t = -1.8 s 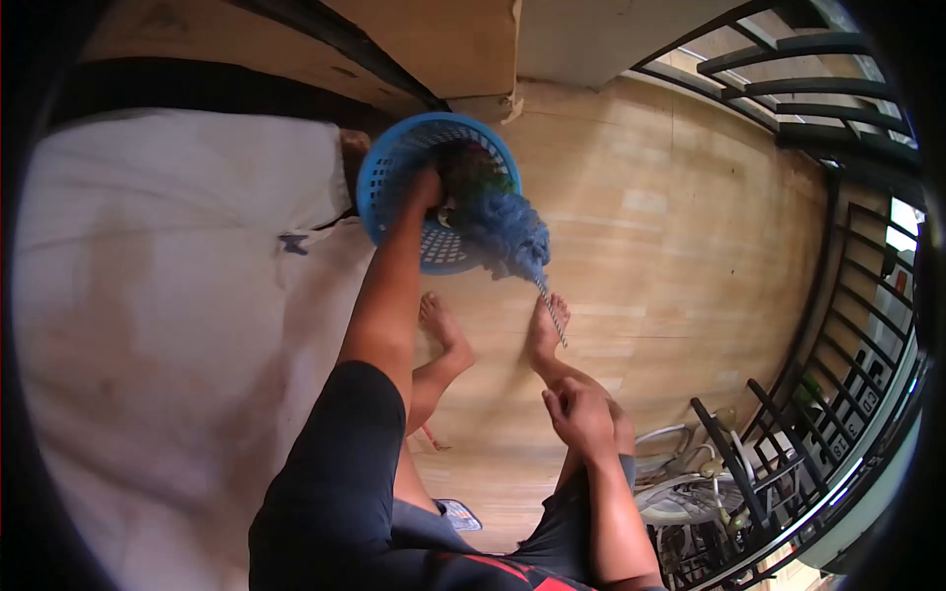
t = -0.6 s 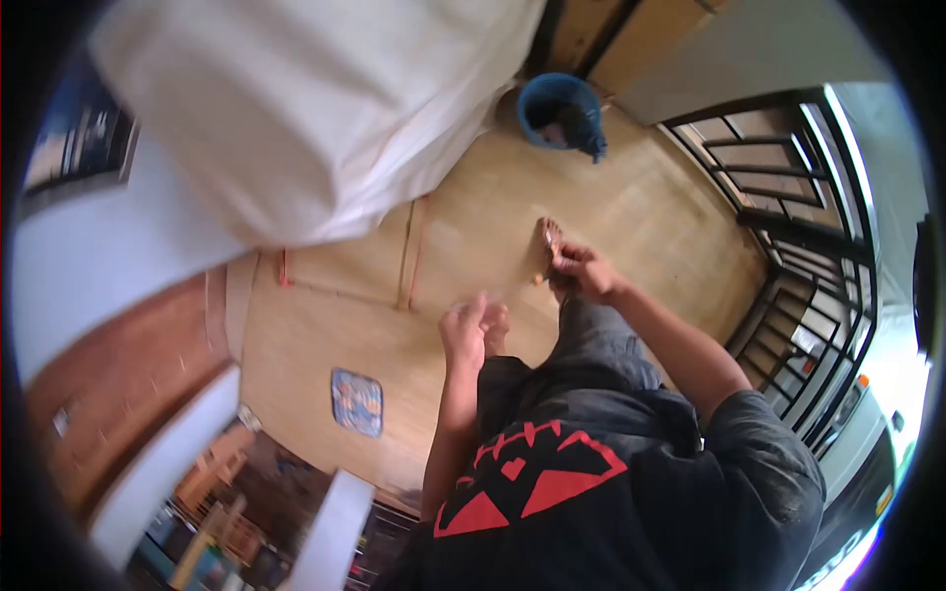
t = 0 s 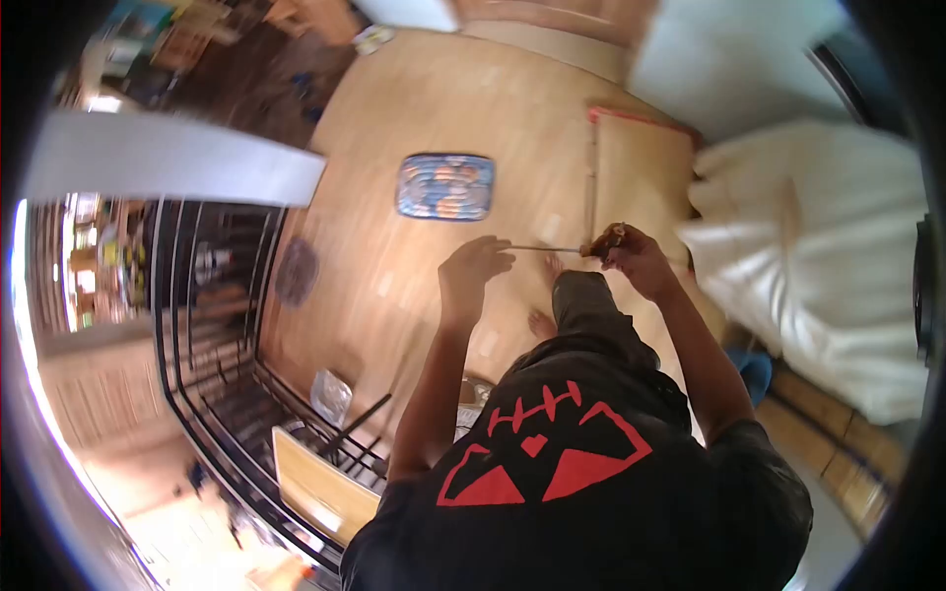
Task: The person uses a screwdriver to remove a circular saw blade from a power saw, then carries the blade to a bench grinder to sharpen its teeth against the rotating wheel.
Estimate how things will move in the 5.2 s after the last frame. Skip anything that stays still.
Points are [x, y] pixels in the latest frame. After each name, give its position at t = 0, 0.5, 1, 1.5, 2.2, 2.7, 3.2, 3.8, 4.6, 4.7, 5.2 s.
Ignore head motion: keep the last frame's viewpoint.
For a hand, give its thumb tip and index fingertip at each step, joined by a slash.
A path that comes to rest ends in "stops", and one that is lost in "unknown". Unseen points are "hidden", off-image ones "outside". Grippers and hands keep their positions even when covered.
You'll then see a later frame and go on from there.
orange and black T-handle wrench: [612, 238] [400, 52] [305, 42] [300, 12] outside [248, 23] [228, 54] [212, 82] [218, 72] hidden hidden
long screwdriver with orange handle: [569, 250] [362, 68] [298, 58] hidden hidden [248, 31] hidden hidden hidden hidden hidden
left hand: [488, 248]/[496, 242] [304, 93]/[309, 92] [298, 101]/[306, 102] [276, 123]/[276, 127] [262, 104]/[265, 107] [256, 100]/[258, 104] [225, 111]/[229, 112] [214, 123]/[218, 125] [192, 161]/[194, 162] [187, 158]/[189, 159] [182, 142]/[183, 146]
right hand: [611, 252]/[605, 233] [402, 59]/[392, 53] [304, 46]/[305, 48] [372, 23]/[375, 24] outside [250, 25]/[249, 26] [267, 36]/[269, 34] [214, 80]/[215, 80] [219, 74]/[219, 74] [218, 76]/[218, 75] [193, 87]/[197, 82]

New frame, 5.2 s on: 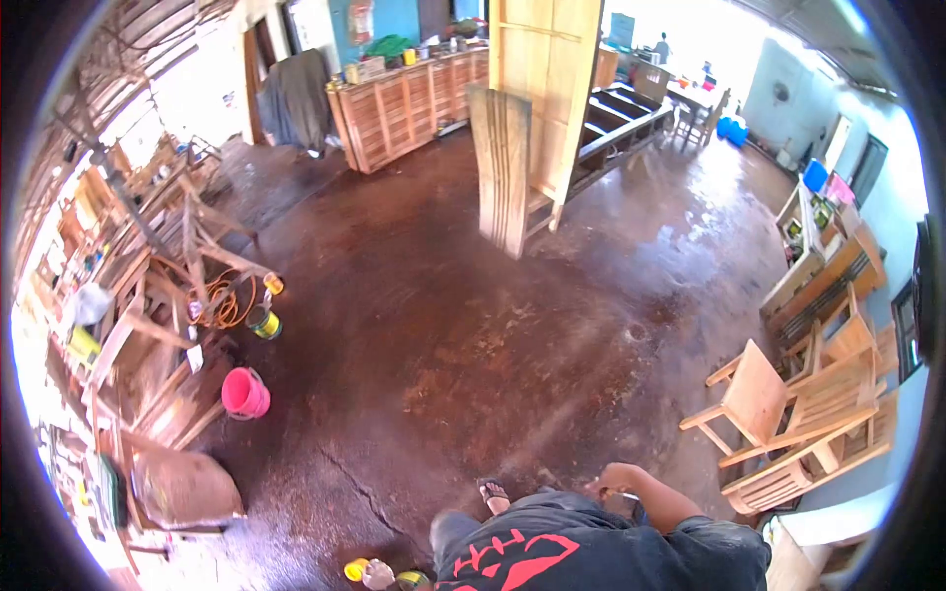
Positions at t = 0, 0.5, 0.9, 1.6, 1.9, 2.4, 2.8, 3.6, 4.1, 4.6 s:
orange and black T-handle wrench: hidden hidden hidden [305, 174] [315, 174] [299, 135] [294, 146] [252, 130] [223, 113] [224, 99]
left hand: [425, 553]/[424, 560] [330, 412]/[334, 421] [291, 323]/[296, 331] [260, 270]/[262, 275] [247, 223]/[249, 227] [250, 196]/[251, 200] [246, 185]/[247, 187] [234, 168]/[234, 172] [230, 170]/[230, 173] [222, 145]/[222, 149]
right hand: [587, 494]/[607, 494] [485, 388]/[500, 403] [434, 324]/[441, 336] [301, 178]/[310, 176] [311, 177]/[314, 178] [300, 136]/[301, 137] [295, 145]/[297, 147] [255, 130]/[256, 129] [227, 111]/[227, 112] [226, 98]/[225, 99]

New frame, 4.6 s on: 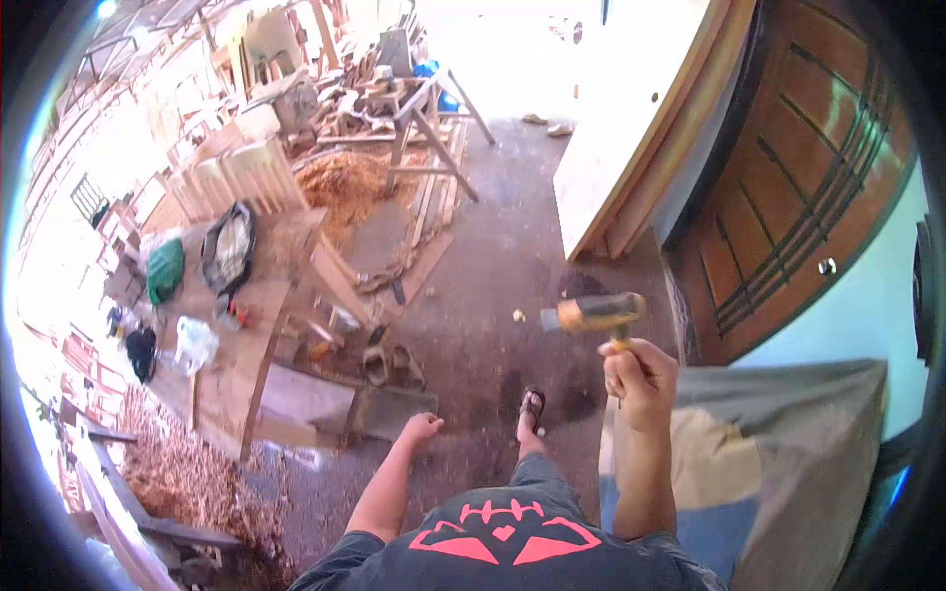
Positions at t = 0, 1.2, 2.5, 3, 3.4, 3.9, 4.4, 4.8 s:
orange and black T-handle wrench: [602, 312] [572, 149] [518, 18] hidden hidden hidden [479, 25] [482, 34]
long screwdriver with orange handle: hidden hidden [503, 24] [490, 21] [482, 20] [474, 18] [473, 27] [476, 34]
left hand: [441, 423]/[435, 426] [531, 138]/[529, 142] [496, 28]/[499, 29] [497, 31]/[498, 31] [487, 24]/[487, 25] [474, 21]/[475, 23] [471, 28]/[471, 29] [474, 35]/[474, 36]
right hand: [626, 342]/[609, 351] [581, 148]/[582, 152] [515, 19]/[514, 18] [497, 16]/[495, 17] [483, 9]/[482, 11] [475, 14]/[473, 14] [476, 26]/[477, 26] [480, 33]/[481, 34]

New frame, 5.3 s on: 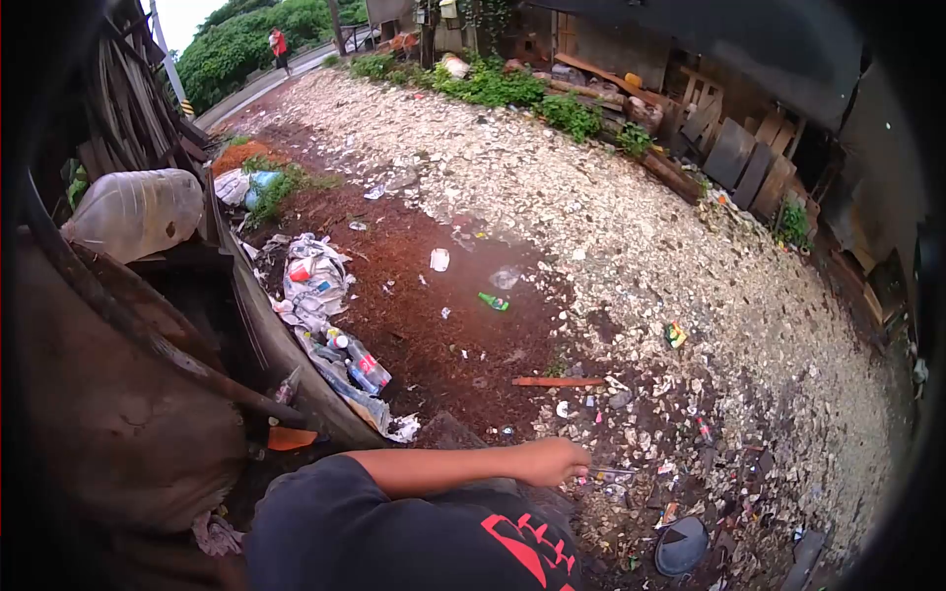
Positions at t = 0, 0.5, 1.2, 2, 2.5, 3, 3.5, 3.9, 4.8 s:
orange and black T-handle wrench: hidden hidden hidden hidden hidden hidden hidden [855, 245] [841, 183]
long screwdriver with orange handle: [603, 471] [724, 365] [800, 297] [832, 257] [843, 259] [843, 244] [851, 236] hidden hidden
left hand: [586, 473]/[579, 470] [713, 363]/[709, 366] [795, 298]/[793, 299] [829, 258]/[828, 260] [842, 255]/[841, 257] [843, 243]/[842, 243] [851, 229]/[850, 229] [844, 219]/[843, 220] [834, 186]/[832, 187]
right hand: [562, 550]/[556, 552] [687, 468]/[679, 474] [807, 300]/[806, 299] [836, 255]/[837, 260] [845, 262]/[845, 265] [844, 246]/[843, 246] [852, 243]/[852, 245] [857, 247]/[855, 247] [841, 181]/[840, 182]

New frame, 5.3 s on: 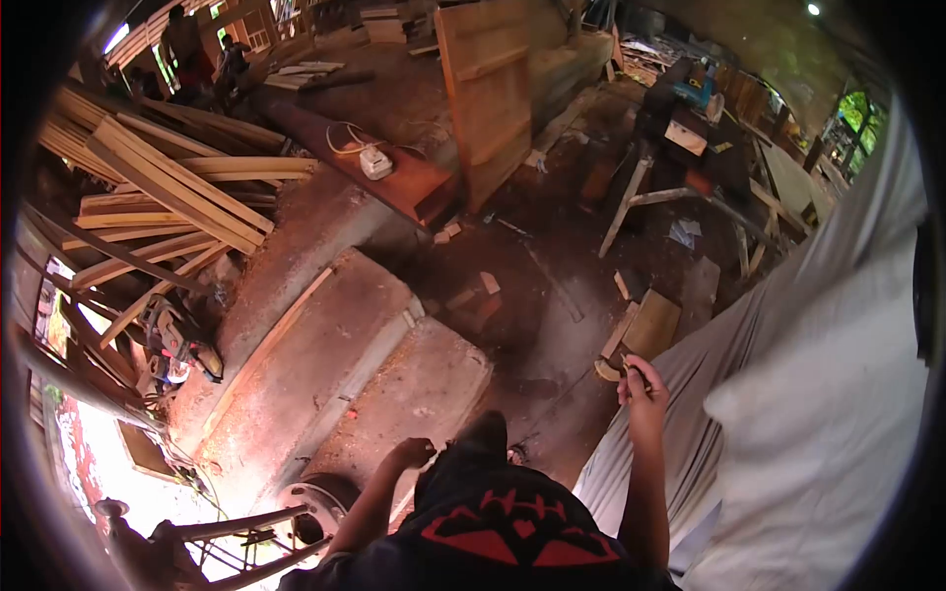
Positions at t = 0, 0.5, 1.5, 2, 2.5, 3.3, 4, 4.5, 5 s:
orange and black T-handle wrench: [637, 374] [632, 257] [612, 146] [678, 124] [732, 131] stops
blue and silver circular saw: [698, 92] [698, 92] [698, 92] [698, 92] [702, 94] [708, 111] [704, 112] [699, 120] [697, 124]
left hand: [435, 456]/[432, 454] [391, 170]/[391, 174] [411, 125]/[399, 126] [569, 91]/[565, 84] [716, 106]/[701, 89] [706, 101]/[703, 88] [717, 104]/[716, 107] [714, 107]/[712, 112] [716, 113]/[711, 115]
right hand: [632, 370]/[629, 358] [644, 223]/[641, 225] [606, 148]/[607, 142] [672, 125]/[675, 121] [730, 133]/[730, 129] [736, 138]/[732, 139] [729, 136]/[725, 138] stops

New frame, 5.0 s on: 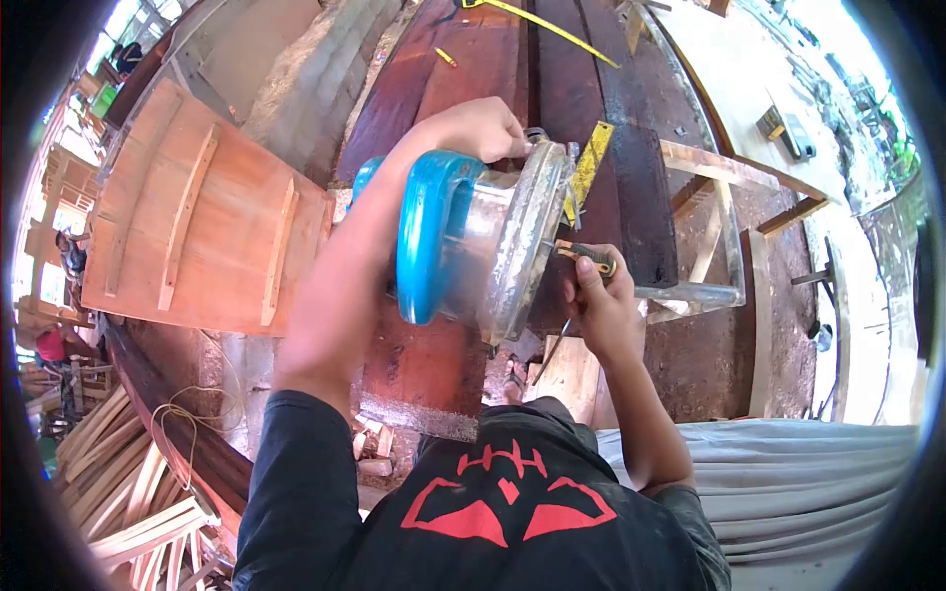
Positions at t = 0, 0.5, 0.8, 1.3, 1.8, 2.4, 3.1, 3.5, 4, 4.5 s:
orange and black T-handle wrench: [585, 256] [594, 263] [599, 260] [592, 257] [584, 255] [590, 279] [589, 262] [565, 271] [580, 294] [556, 301]
long screwdriver with orange handle: [560, 337] hidden hidden hidden hidden hidden hidden hidden hidden [520, 408]
blue and silver circular saw: [476, 236] [494, 222] [503, 212] [493, 225] [478, 234] [477, 238] [461, 235] [423, 243] [425, 256] [426, 254]
left hand: [530, 158]/[518, 160] [510, 128]/[505, 167] [514, 131]/[508, 168] [501, 144]/[508, 161] [512, 136]/[504, 166] [525, 141]/[514, 166] [484, 136]/[493, 161] [447, 172]/[464, 175] [447, 132]/[453, 188] [448, 132]/[452, 186]
right hand: [585, 257]/[580, 261] [593, 240]/[577, 262] [595, 239]/[578, 249] [592, 235]/[587, 241] [594, 234]/[584, 267] [599, 258]/[588, 293] [594, 239]/[592, 269] [553, 239]/[573, 252] [572, 278]/[580, 283] [560, 287]/[554, 300]

